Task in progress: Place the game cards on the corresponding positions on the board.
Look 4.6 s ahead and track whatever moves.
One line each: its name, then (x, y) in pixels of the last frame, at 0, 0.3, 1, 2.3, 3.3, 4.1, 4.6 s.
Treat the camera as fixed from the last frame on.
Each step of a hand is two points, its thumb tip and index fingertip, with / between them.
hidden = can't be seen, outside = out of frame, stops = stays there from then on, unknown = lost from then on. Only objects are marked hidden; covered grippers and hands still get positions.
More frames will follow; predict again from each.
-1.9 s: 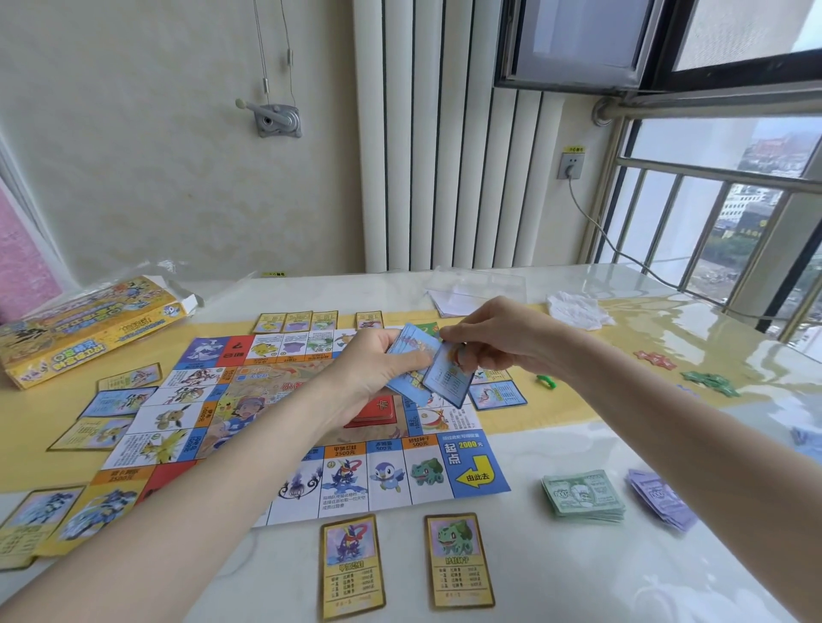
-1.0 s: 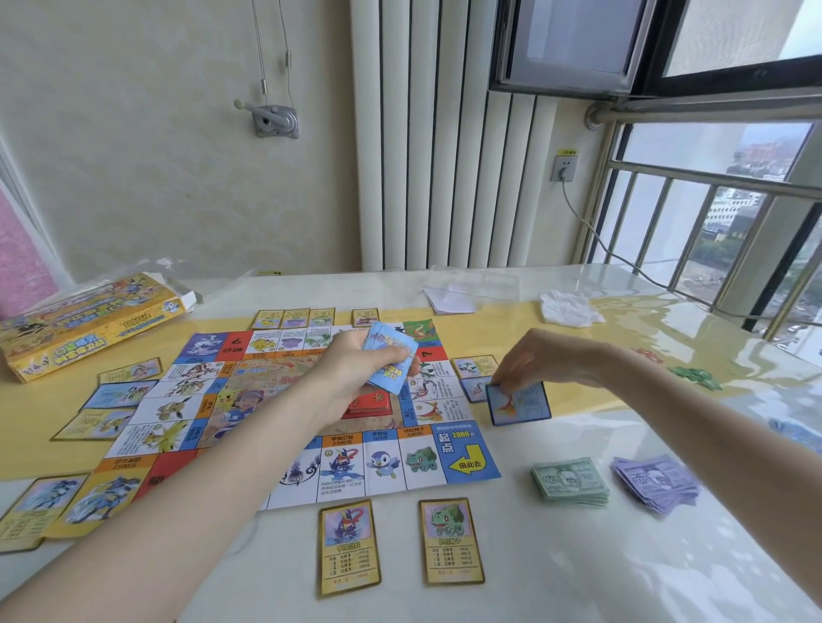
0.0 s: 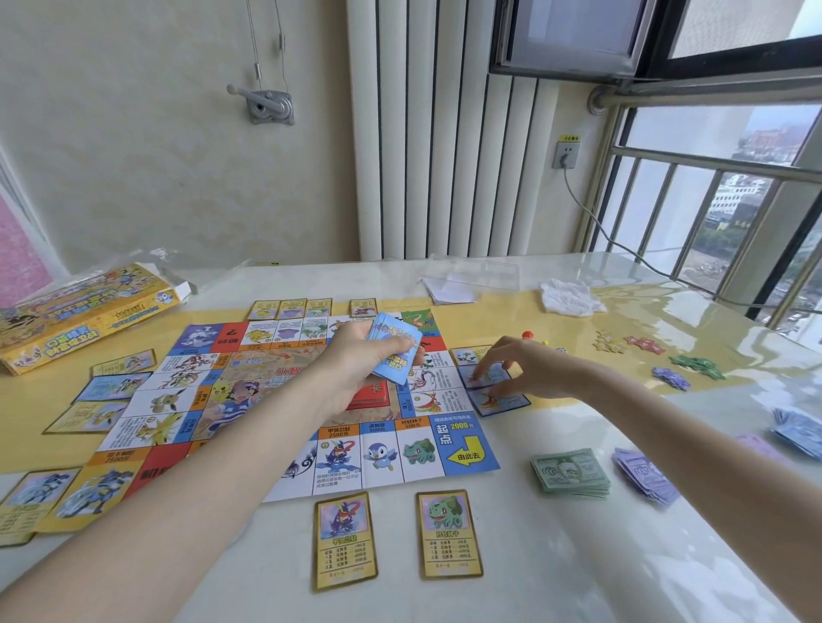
stack of blue game cards: (394, 348) (401, 353) (376, 371) (315, 510) (334, 456) (293, 431) (278, 432)
blue card with penguin: hidden hidden (399, 358) (404, 512) (398, 533) stops
left hand: (411, 342)/(412, 335) (420, 341)/(417, 337) (394, 335)/(410, 344) (340, 527)/(348, 527) (360, 459)/(371, 445) (332, 421)/(325, 438) (315, 434)/(302, 436)
right hand: (486, 397)/(471, 382) (421, 352)/(422, 353) (394, 328)/(389, 331) (407, 518)/(398, 486) (395, 472)/(404, 457) (354, 384)/(351, 415) (329, 416)/(338, 420)

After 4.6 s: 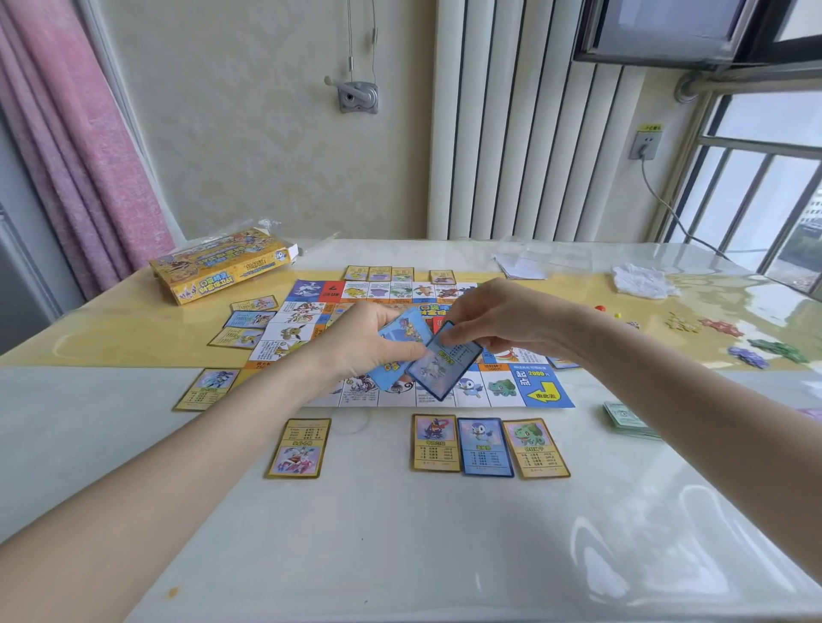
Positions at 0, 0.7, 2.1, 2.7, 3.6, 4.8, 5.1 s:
stack of blue game cards: (399, 347) (340, 341) (255, 286) (245, 294) (290, 262) (363, 280) (333, 273)
blue card with pale creature: (444, 361) (390, 359) (322, 269) (279, 277) hidden (275, 286) (275, 286)
blue card with yellow bird: hidden hidden hidden hidden hidden (389, 281) (360, 287)
left hand: (427, 353)/(418, 352) (369, 338)/(365, 332) (268, 271)/(269, 277) (262, 287)/(249, 289) (295, 233)/(308, 246) (382, 291)/(383, 278) (345, 286)/(348, 271)
right hand: (439, 339)/(446, 343) (398, 341)/(384, 333) (334, 270)/(341, 258) (289, 270)/(292, 265) (298, 256)/(309, 255) (412, 279)/(399, 259) (376, 293)/(370, 272)

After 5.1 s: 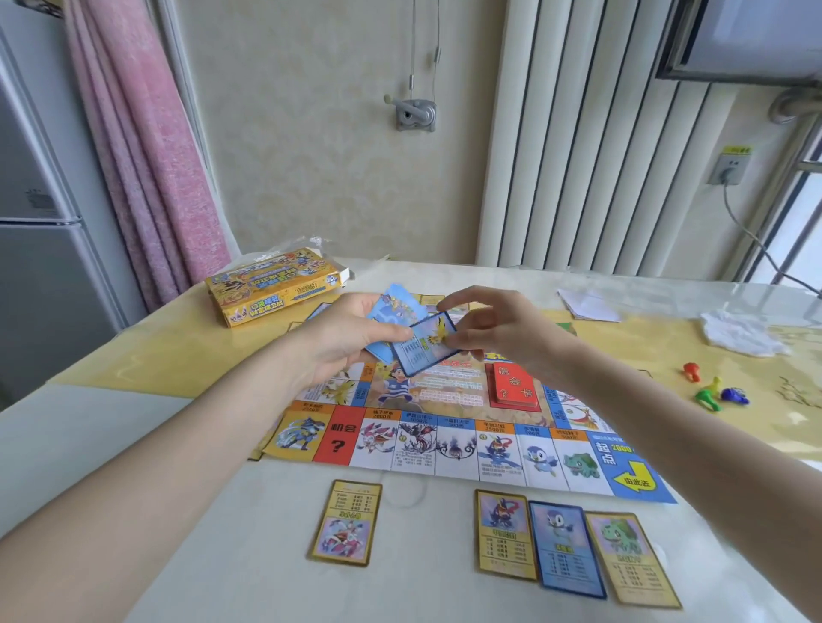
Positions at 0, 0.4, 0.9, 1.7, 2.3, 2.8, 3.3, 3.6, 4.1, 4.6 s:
stack of blue game cards: (393, 317) (230, 312) (242, 366) (322, 325) (440, 336) (452, 328) (489, 270) (452, 266) (431, 291) (443, 296)
blue card with yellow bird: (426, 343) (278, 377) (263, 387) stops
blue card with orange dragon: hidden hidden hidden hidden (479, 322) (493, 315) (520, 229) (507, 259) (476, 302) (478, 305)
left hand: (405, 332)/(409, 316) (245, 312)/(249, 309) (257, 366)/(263, 364) (344, 327)/(342, 317) (453, 314)/(467, 333) (469, 317)/(482, 323) (503, 255)/(513, 259) (456, 256)/(464, 258) (437, 284)/(442, 286) (448, 288)/(454, 289)
right hand: (439, 343)/(434, 318) (293, 376)/(306, 366) (299, 362)/(298, 362) (330, 316)/(349, 329) (487, 300)/(482, 321) (503, 317)/(502, 319) (517, 249)/(525, 254) (502, 271)/(517, 266) (473, 309)/(486, 304) (505, 308)/(503, 303)

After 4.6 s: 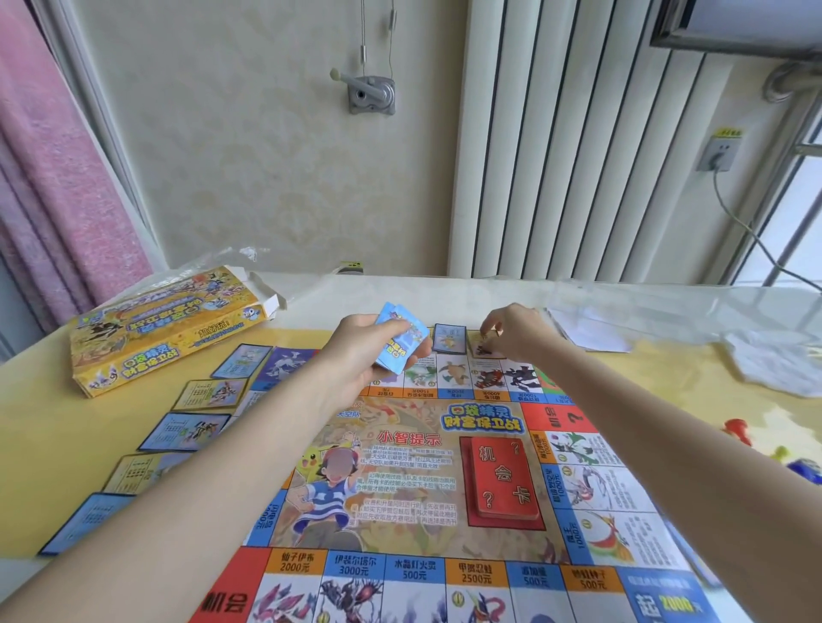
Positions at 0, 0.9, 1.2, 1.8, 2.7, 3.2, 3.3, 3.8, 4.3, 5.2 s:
stack of blue game cards: (399, 338) (481, 402) (469, 398) (482, 360) (448, 375) (400, 418) (383, 432) (263, 535) (241, 551) (216, 519)
blue card with dark red bird: hidden (512, 390) (509, 363) (533, 356) (528, 379) (480, 472) (466, 495) (358, 537) outside outside
left hand: (405, 327)/(414, 328) (504, 361)/(503, 400) (491, 366)/(505, 375) (509, 347)/(522, 359) (461, 371)/(470, 384) (430, 421)/(428, 424) (421, 448)/(412, 436) (294, 567)/(298, 548) (261, 499)/(285, 528) (197, 518)/(239, 497)
right hand: (485, 339)/(481, 331) (510, 333)/(512, 351) (548, 293)/(531, 312) (540, 351)/(555, 351) (528, 369)/(538, 369) (465, 441)/(475, 442) (439, 457)/(462, 471) (410, 512)/(414, 536) outside outside

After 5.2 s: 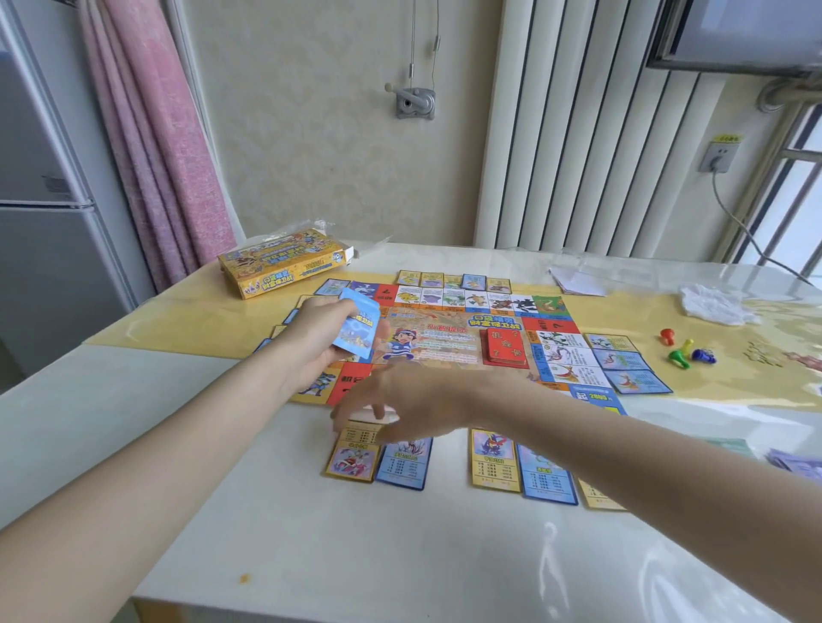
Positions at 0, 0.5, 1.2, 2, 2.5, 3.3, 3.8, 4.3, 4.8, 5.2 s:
stack of blue game cards: (357, 322) (325, 304) (366, 333) (408, 335) (392, 331) (463, 270) (471, 257) (478, 270) (495, 275) (488, 293)
yellow card with pink creature: (355, 452) (372, 378) (356, 444) stops
blue card with black creature: hidden hidden hidden (427, 338) (443, 333) (491, 302) (526, 278) (523, 287) stops
blue card with chandelier creature: hidden hidden hidden hidden hidden hidden hidden hidden (523, 289) (520, 270)
left hand: (350, 318)/(367, 315) (318, 297)/(334, 290) (374, 331)/(382, 323) (427, 330)/(438, 330) (422, 308)/(428, 316) (479, 288)/(471, 284) (481, 248)/(485, 256) (480, 263)/(492, 265) (507, 266)/(494, 294) (511, 269)/(517, 280)
right hand: (373, 433)/(335, 424) (362, 363)/(367, 359) (398, 366)/(408, 367) (449, 314)/(438, 318) (455, 333)/(465, 337) (503, 296)/(507, 305) (530, 279)/(538, 276) (523, 268)/(528, 272) (533, 273)/(528, 283) (552, 232)/(537, 271)

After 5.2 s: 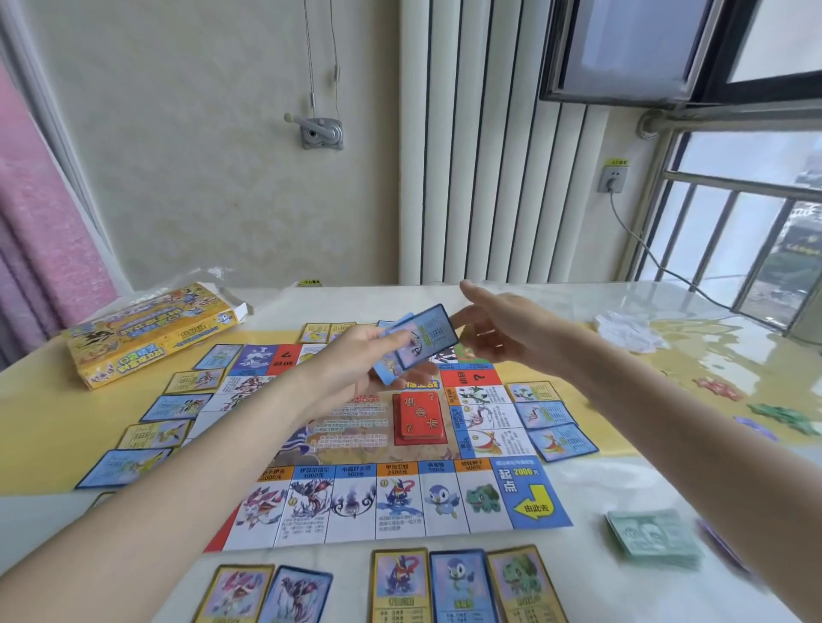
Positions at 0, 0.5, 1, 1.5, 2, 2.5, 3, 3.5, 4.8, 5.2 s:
stack of blue game cards: (390, 364) (408, 338) hidden hidden hidden hidden hidden hidden hidden hidden
blue card with dark red bird: (295, 597) (295, 597) (295, 597) (276, 613) outside (272, 615) (288, 612) stops
blue card with chandelier creature: (423, 335) (455, 355) (374, 557) (340, 598) (337, 603) (337, 603) (337, 603) (337, 603) (337, 603) hidden
blue card with orange and white creature: hidden hidden (345, 456) (304, 514) (309, 496) (259, 535) (317, 496) (450, 412) (555, 381) (568, 375)
left hand: (413, 334)/(423, 343) (432, 352)/(429, 349) (343, 495)/(338, 491) (300, 591)/(298, 501) (309, 558)/(307, 487) (247, 593)/(257, 538) (346, 449)/(346, 489) (432, 422)/(460, 367) (490, 382)/(504, 382) (566, 464)/(563, 444)
right hand: (454, 288)/(443, 333) (458, 354)/(460, 353) (384, 526)/(386, 512) (339, 573)/(356, 549) (344, 599)/(350, 558) outside/(268, 571) (351, 523)/(369, 509) (473, 388)/(463, 366) (563, 369)/(562, 366) (573, 366)/(572, 362)

